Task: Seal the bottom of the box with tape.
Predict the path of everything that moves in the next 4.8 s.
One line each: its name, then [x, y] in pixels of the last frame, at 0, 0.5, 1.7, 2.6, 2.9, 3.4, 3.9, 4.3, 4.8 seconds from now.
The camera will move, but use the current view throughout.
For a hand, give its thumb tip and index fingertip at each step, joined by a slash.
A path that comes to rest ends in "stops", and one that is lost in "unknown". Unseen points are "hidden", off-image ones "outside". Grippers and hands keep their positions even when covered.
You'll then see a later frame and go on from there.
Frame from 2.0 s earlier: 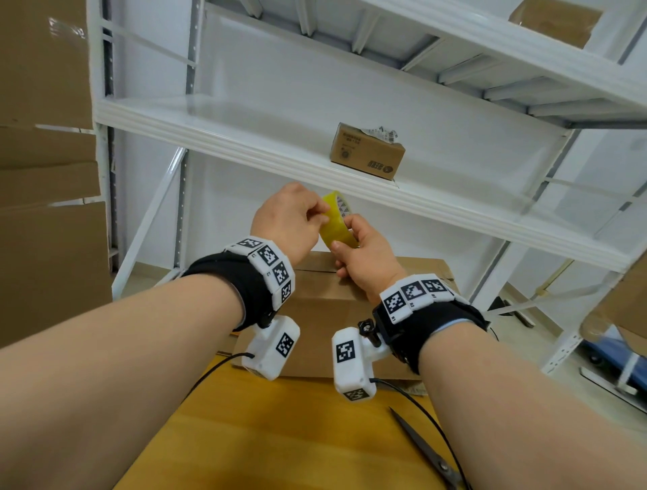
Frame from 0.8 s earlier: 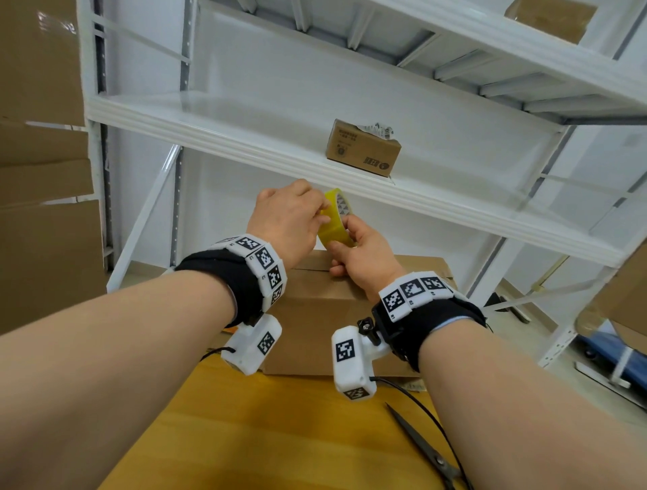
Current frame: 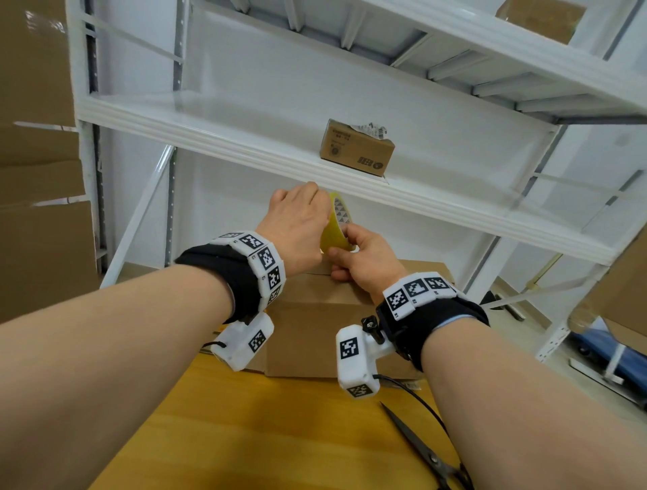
yellow tape roll: [337, 222] [329, 222] [315, 224] [301, 225] [302, 224] [305, 226] [310, 228] [309, 215] [322, 214]
left hand: [320, 235]/[324, 216] [301, 209]/[312, 195] [282, 189]/[282, 193] [258, 222]/[265, 225] [258, 219]/[263, 225] [264, 228]/[275, 233] [278, 237]/[289, 238] [271, 212]/[278, 221] [270, 222]/[277, 229]
right hand: [328, 251]/[325, 242] [327, 242]/[324, 230] [311, 257]/[337, 211] [315, 227]/[321, 222] [317, 227]/[321, 225] [323, 224]/[324, 228] [326, 228]/[329, 231] [312, 218]/[323, 226] [335, 224]/[334, 223]

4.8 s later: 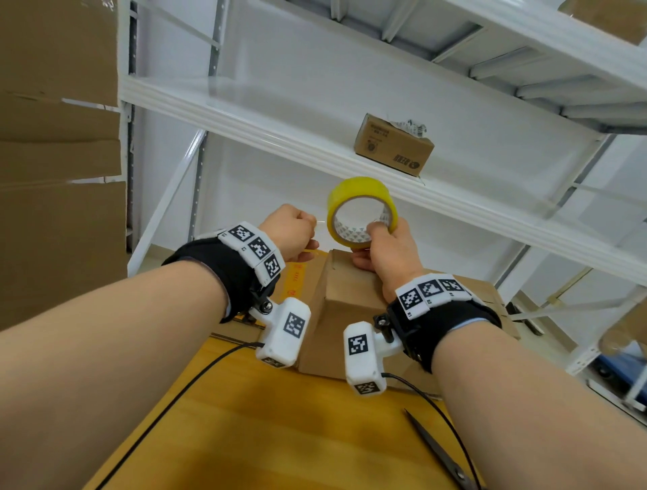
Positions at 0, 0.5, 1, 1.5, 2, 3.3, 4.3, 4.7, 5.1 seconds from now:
yellow tape roll: [362, 212] [363, 210] [346, 214] [354, 215] [356, 216] [352, 219] [358, 220] [361, 218] [360, 229]
left hand: [310, 217]/[316, 224] [330, 250]/[319, 228] [340, 277]/[320, 238] [342, 278]/[323, 234] [338, 271]/[323, 229] [331, 278]/[319, 238] [321, 234]/[322, 240] [316, 241]/[321, 245] [310, 269]/[313, 273]
right hand: [375, 224]/[374, 223] [379, 213]/[375, 216] [364, 213]/[363, 216] [365, 220]/[366, 218] [372, 223]/[371, 224] [368, 221]/[369, 222] [360, 235]/[358, 236] [376, 213]/[364, 224] [374, 213]/[372, 225]

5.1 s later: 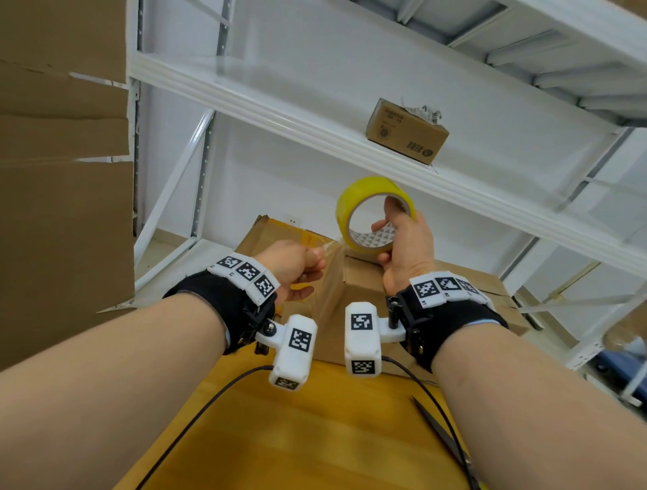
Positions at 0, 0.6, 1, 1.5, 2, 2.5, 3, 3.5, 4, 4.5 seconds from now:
yellow tape roll: [375, 214] [372, 221] [372, 222] [372, 222] [373, 222] [371, 223] [366, 221] [436, 221] [391, 206] [391, 206]
left hand: [322, 253]/[325, 257] [330, 261]/[333, 270] [334, 256]/[332, 266] [324, 285]/[324, 287] [309, 289]/[329, 279] [368, 295]/[373, 246] [372, 275]/[365, 244] [375, 281]/[369, 251] [366, 281]/[363, 252] [335, 254]/[363, 248]
right hand: [390, 198]/[388, 210] [379, 205]/[384, 215] [378, 204]/[383, 217] [379, 203]/[383, 218] [380, 202]/[381, 219] [378, 205]/[381, 222] [377, 198]/[370, 219] [442, 203]/[435, 222] [398, 189]/[367, 221] [402, 193]/[371, 227]

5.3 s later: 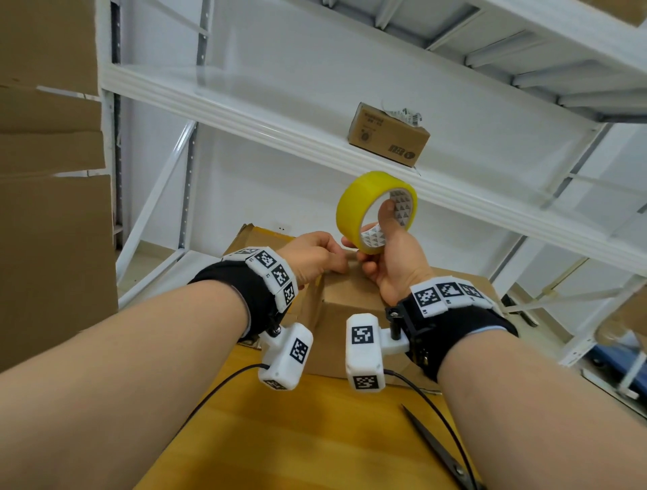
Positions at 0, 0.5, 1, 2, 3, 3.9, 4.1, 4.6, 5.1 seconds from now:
yellow tape roll: [376, 212] [387, 201] [391, 197] [343, 210] [384, 163] [384, 167] [390, 164] [363, 193] [360, 228]
plain brown cardboard box: [366, 311] [366, 311] [366, 311] [366, 311] [362, 250] [356, 233] [358, 218] [333, 293] [333, 293]
left hand: [349, 265]/[343, 257] [343, 248]/[344, 234] [388, 243]/[381, 222] [334, 224]/[341, 191] [336, 257]/[334, 165] [315, 260]/[309, 151] [309, 265]/[319, 149] [309, 263]/[309, 232] [340, 194]/[343, 222]
right hand: [386, 199]/[358, 231] [398, 189]/[363, 219] [400, 195]/[361, 218] [359, 220]/[367, 204] [385, 161]/[389, 166] [384, 169]/[388, 172] [388, 167]/[392, 169] [363, 197]/[368, 198] [355, 239]/[367, 235]

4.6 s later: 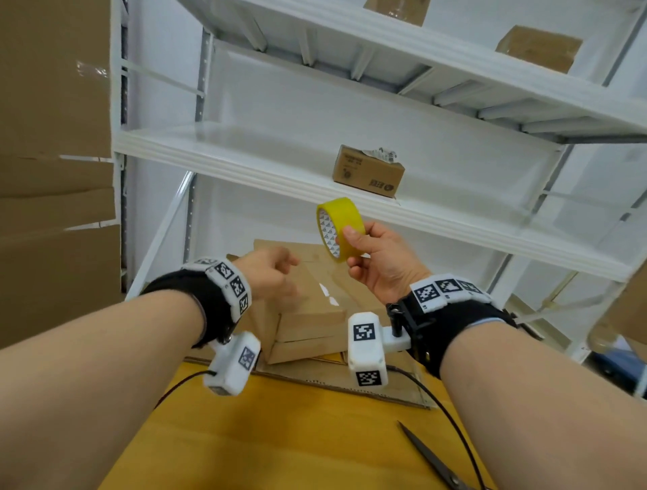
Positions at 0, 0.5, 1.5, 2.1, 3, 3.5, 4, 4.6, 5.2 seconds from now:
yellow tape roll: [341, 228] [340, 258] [333, 290] [316, 285] [322, 291] [334, 284] [323, 262] [324, 259] [328, 258]
left hand: [300, 292]/[299, 264] [321, 230]/[326, 254] [332, 278]/[331, 283] [315, 282]/[322, 281] [323, 303]/[329, 288] [329, 291]/[337, 286] [323, 263]/[330, 257] [316, 265]/[326, 257] [319, 266]/[329, 263]
right hand: [341, 232]/[346, 232] [337, 268]/[347, 264] [330, 295]/[326, 295] [316, 287]/[310, 290] [328, 293]/[321, 297] [340, 286]/[332, 290] [330, 261]/[323, 265] stops

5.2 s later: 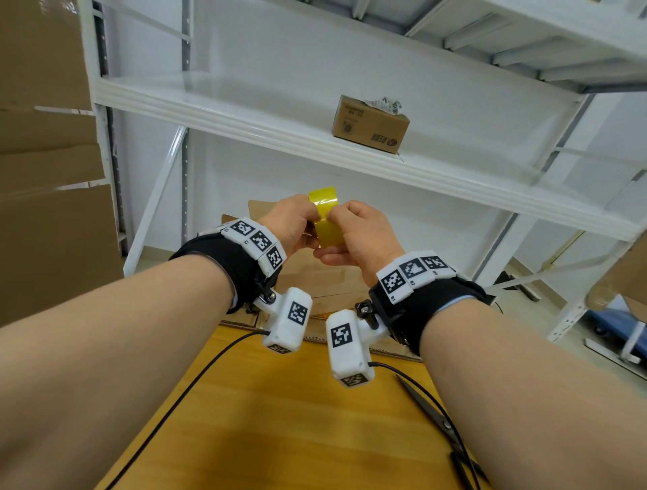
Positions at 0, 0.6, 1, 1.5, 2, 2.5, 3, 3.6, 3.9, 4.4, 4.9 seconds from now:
yellow tape roll: [326, 214] [330, 216] [330, 218] [342, 224] [343, 230] [343, 220] [345, 217] [345, 219] [346, 216] [352, 218] [355, 217]
left hand: [317, 223]/[327, 219] [326, 207]/[329, 218] [327, 222]/[337, 224] [335, 236]/[344, 234] [330, 217]/[335, 232] [332, 221]/[338, 234] [332, 219]/[339, 232] [335, 217]/[340, 229] [337, 217]/[343, 231] [342, 222]/[348, 234] [344, 218]/[349, 232]
right hand: [329, 215]/[324, 222] [336, 211]/[332, 219] [329, 213]/[327, 219] [340, 217]/[343, 224] [339, 230]/[342, 226] [331, 225]/[338, 226] [334, 223]/[343, 227] [340, 227]/[342, 232] [341, 226]/[349, 226] [347, 228]/[355, 232] [350, 230]/[352, 233]

